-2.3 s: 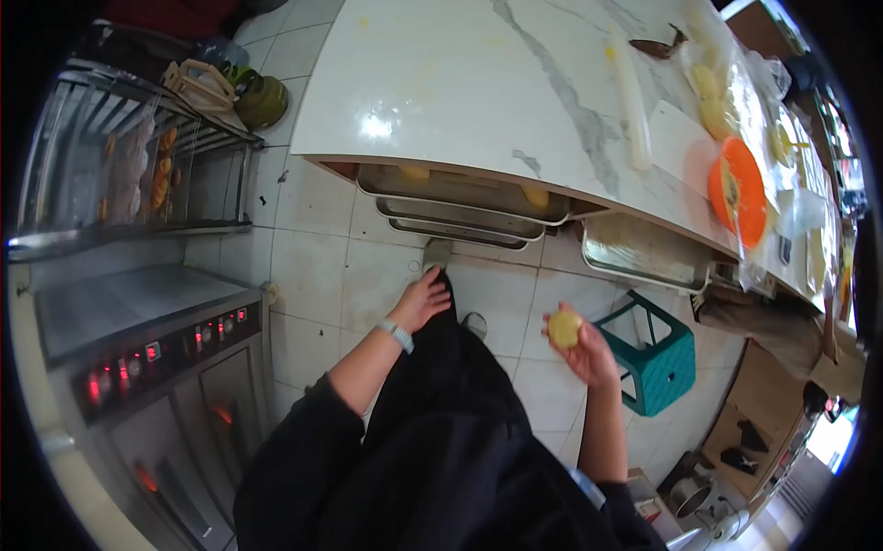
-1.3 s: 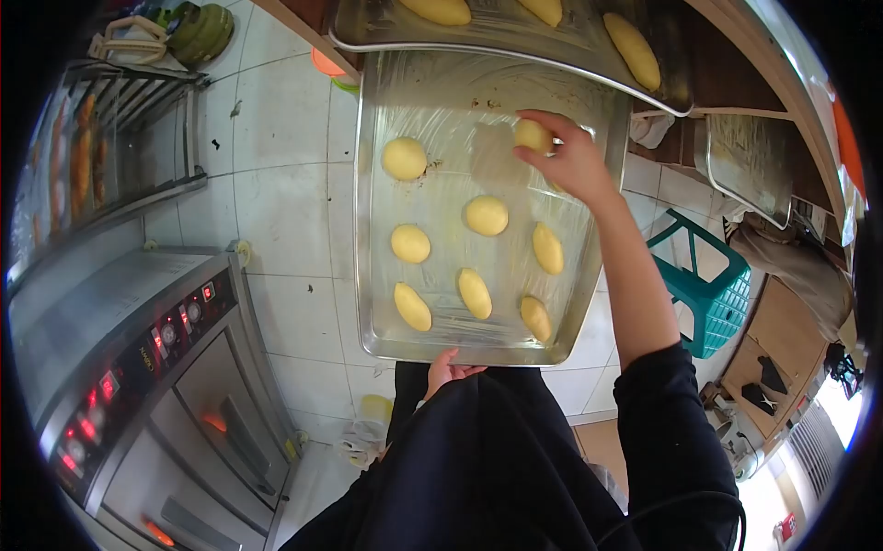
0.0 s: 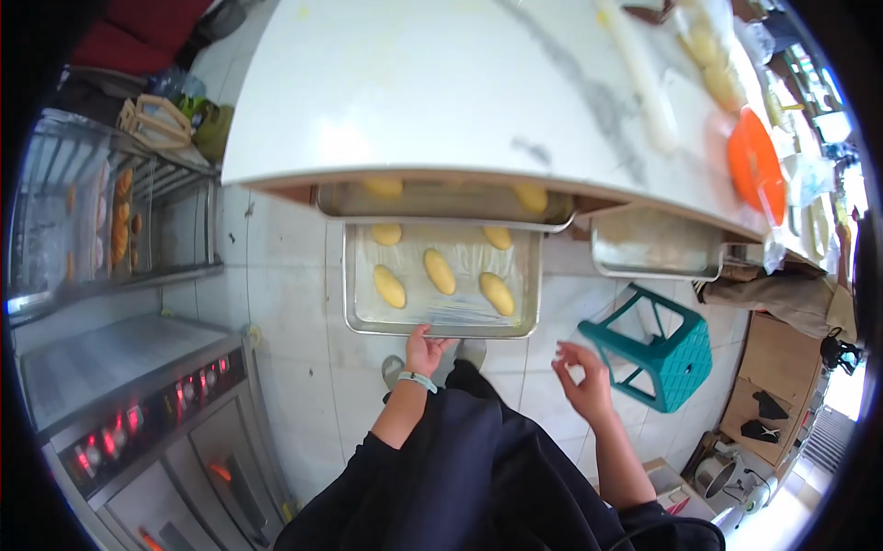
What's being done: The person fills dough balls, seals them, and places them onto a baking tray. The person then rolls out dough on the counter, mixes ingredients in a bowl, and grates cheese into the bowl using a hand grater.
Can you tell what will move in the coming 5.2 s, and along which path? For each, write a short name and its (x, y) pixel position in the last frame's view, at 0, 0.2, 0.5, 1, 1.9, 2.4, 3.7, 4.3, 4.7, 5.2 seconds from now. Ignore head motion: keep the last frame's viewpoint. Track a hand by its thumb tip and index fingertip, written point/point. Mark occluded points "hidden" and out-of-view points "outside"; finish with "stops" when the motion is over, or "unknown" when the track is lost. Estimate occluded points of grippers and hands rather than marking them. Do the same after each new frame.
greased metal baking tray: (441, 269) (443, 253) hidden hidden hidden (478, 215) stops
chocolate-filled dough piece: hidden outside outside outside outside (516, 67) (495, 59) (496, 47) (497, 58) (511, 39)
left hand: (427, 320)/(437, 315) (428, 266)/(434, 264) (466, 292)/(469, 302) outside outside (504, 99)/(503, 44) (485, 93)/(504, 43) (488, 45)/(494, 36) (480, 44)/(496, 36) (487, 49)/(491, 39)
right hand: (556, 361)/(562, 342) (591, 333)/(595, 316) (677, 109)/(661, 84) outside outside (536, 102)/(525, 47) (522, 62)/(512, 30) (517, 53)/(512, 38) (525, 57)/(514, 43) (534, 28)/(528, 15)

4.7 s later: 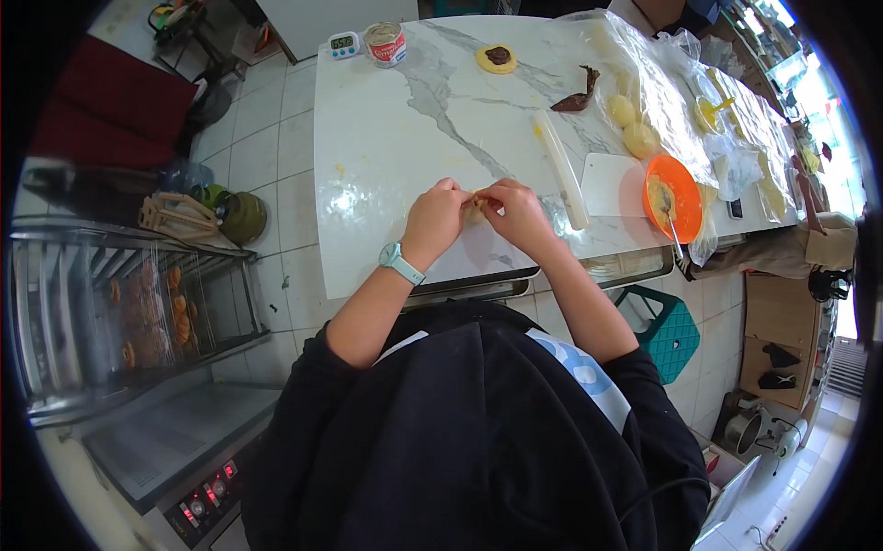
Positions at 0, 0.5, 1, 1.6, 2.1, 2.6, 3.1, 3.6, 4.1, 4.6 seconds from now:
chocolate-filled dough piece: (473, 209) (479, 199) (471, 200) (474, 200) (473, 201) (481, 207) (456, 199) (425, 177) (426, 182) (437, 187)
left hand: (463, 203)/(471, 192) (467, 203)/(468, 195) (462, 203)/(464, 196) (459, 192)/(462, 186) (459, 173)/(480, 166) (466, 168)/(487, 164) (448, 166)/(463, 164) (404, 147)/(427, 146) (411, 146)/(433, 147) (424, 151)/(451, 148)
right hand: (488, 203)/(481, 195) (490, 193)/(486, 183) (481, 201)/(475, 191) (485, 193)/(484, 184) (482, 199)/(476, 180) (494, 193)/(483, 184) (473, 186)/(458, 173) (442, 161)/(436, 151) (435, 171)/(432, 163) (444, 173)/(442, 165)

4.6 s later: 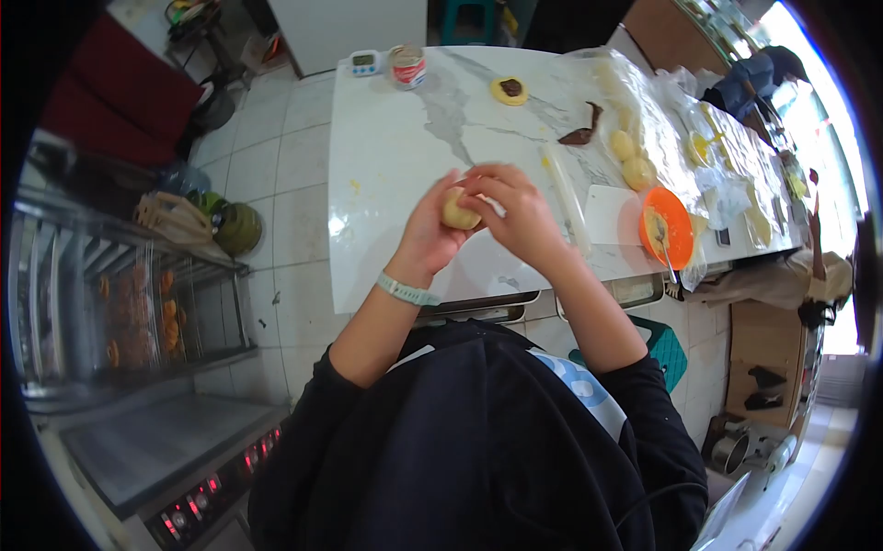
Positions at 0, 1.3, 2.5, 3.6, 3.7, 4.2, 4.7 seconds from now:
chocolate-filled dough piece: (461, 208) (480, 212) (479, 211) (477, 214) (477, 211) (487, 220) (487, 218)
left hand: (450, 173)/(473, 173) (472, 180)/(492, 183) (459, 179)/(484, 182) (455, 182)/(482, 183) (462, 180)/(485, 184) (490, 188)/(504, 186) (478, 181)/(506, 191)
right hand: (473, 195)/(470, 187) (489, 212)/(483, 200) (501, 203)/(492, 189) (493, 209)/(488, 198) (494, 207)/(490, 199) (491, 184)/(501, 147) (495, 216)/(497, 207)

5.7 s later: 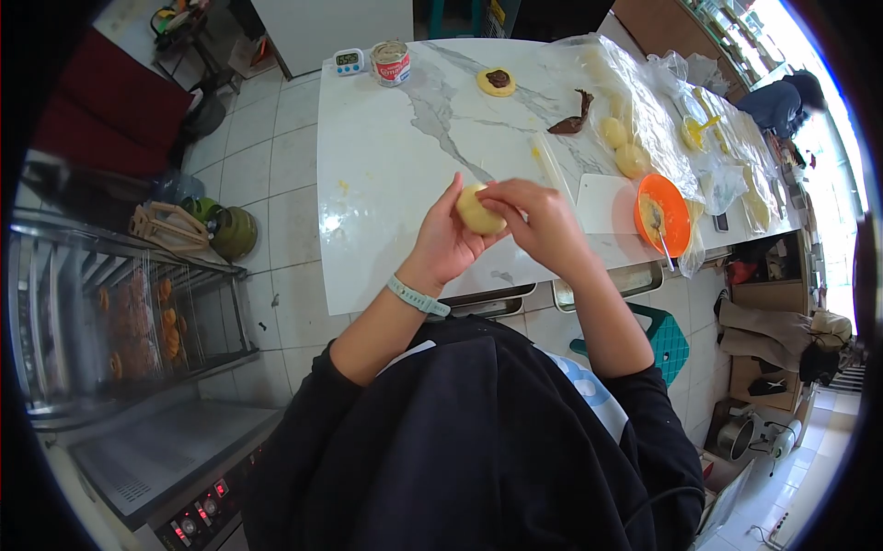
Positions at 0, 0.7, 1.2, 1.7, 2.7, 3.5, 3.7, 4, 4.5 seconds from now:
chocolate-filled dough piece: (480, 209) (472, 219) (451, 222) (443, 220) (482, 220) (467, 222) (463, 217) (470, 216) (472, 220)
left hand: (459, 172)/(497, 186) (463, 184)/(480, 188) (449, 185)/(466, 185) (437, 183)/(464, 188) (471, 184)/(497, 186) (480, 203)/(494, 196) (463, 187)/(485, 182) (473, 192)/(487, 181) (472, 205)/(489, 188)
right hand: (497, 205)/(487, 190) (489, 218)/(483, 210) (461, 199)/(461, 165) (464, 214)/(463, 203) (486, 192)/(488, 171) (496, 185)/(494, 166) (486, 206)/(487, 183) (490, 205)/(488, 197) (497, 192)/(500, 177)

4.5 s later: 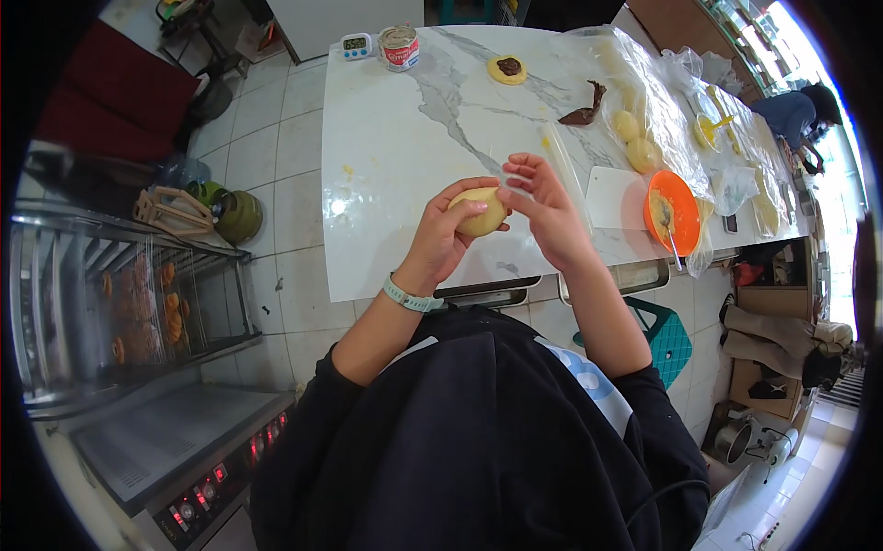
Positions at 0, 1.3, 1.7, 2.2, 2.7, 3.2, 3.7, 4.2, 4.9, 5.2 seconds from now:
greased metal baking tray: (483, 298) (483, 298) (483, 298) (483, 298) (483, 298) (483, 298) (483, 298) (483, 298) (460, 320) (464, 348)
chocolate-filled dough piece: (479, 211) (457, 202) (469, 202) (467, 213) (458, 200) (463, 201) (502, 220) (524, 344) (529, 339) (514, 308)
left hand: (479, 195)/(497, 178) (445, 168)/(461, 168) (473, 183)/(481, 165) (455, 177)/(478, 175) (459, 181)/(475, 169) (451, 175)/(478, 167) (439, 211)/(463, 214) (437, 339)/(445, 339) (454, 356)/(460, 353) (463, 422)/(469, 418)
right hand: (505, 183)/(508, 167) (477, 203)/(477, 194) (492, 170)/(509, 127) (481, 199)/(482, 193) (485, 193)/(491, 185) (492, 205)/(486, 177) (505, 205)/(488, 192) (525, 340)/(513, 321) (532, 342)/(526, 328) (512, 316)/(512, 297)

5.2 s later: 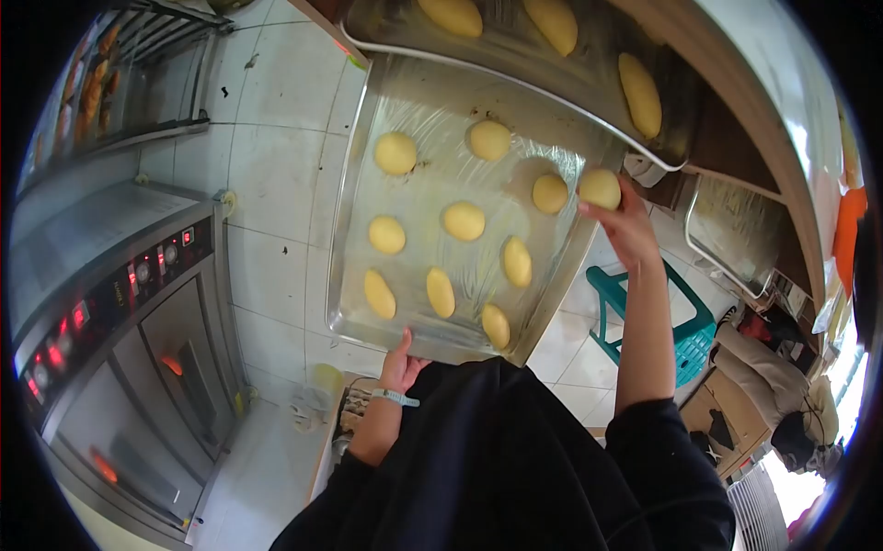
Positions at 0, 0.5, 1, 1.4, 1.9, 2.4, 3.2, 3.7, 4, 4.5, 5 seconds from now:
greased metal baking tray: (462, 214) (464, 216) (464, 218) (464, 219) (464, 221) (452, 231) (455, 225) (457, 222) (456, 221) (459, 219) (460, 247)
chocolate-filled dough piece: (599, 190) (571, 129) (558, 123) (563, 126) (564, 128) (563, 127) (558, 127) (558, 127) (558, 127) (558, 127) hidden
round yellow dough ball: (396, 152) (396, 152) (396, 152) (396, 152) (396, 152) (396, 152) (396, 152) (396, 152) (391, 170) (398, 164) (398, 164)
right hand: (583, 201)/(591, 169) (558, 139)/(574, 107) (549, 133)/(568, 96) (549, 144)/(571, 97) (556, 133)/(564, 90) (550, 136)/(569, 94) (485, 170)/(474, 139) (419, 193)/(392, 156) (402, 184)/(383, 172) (488, 199)/(495, 162) (577, 272)/(596, 243)

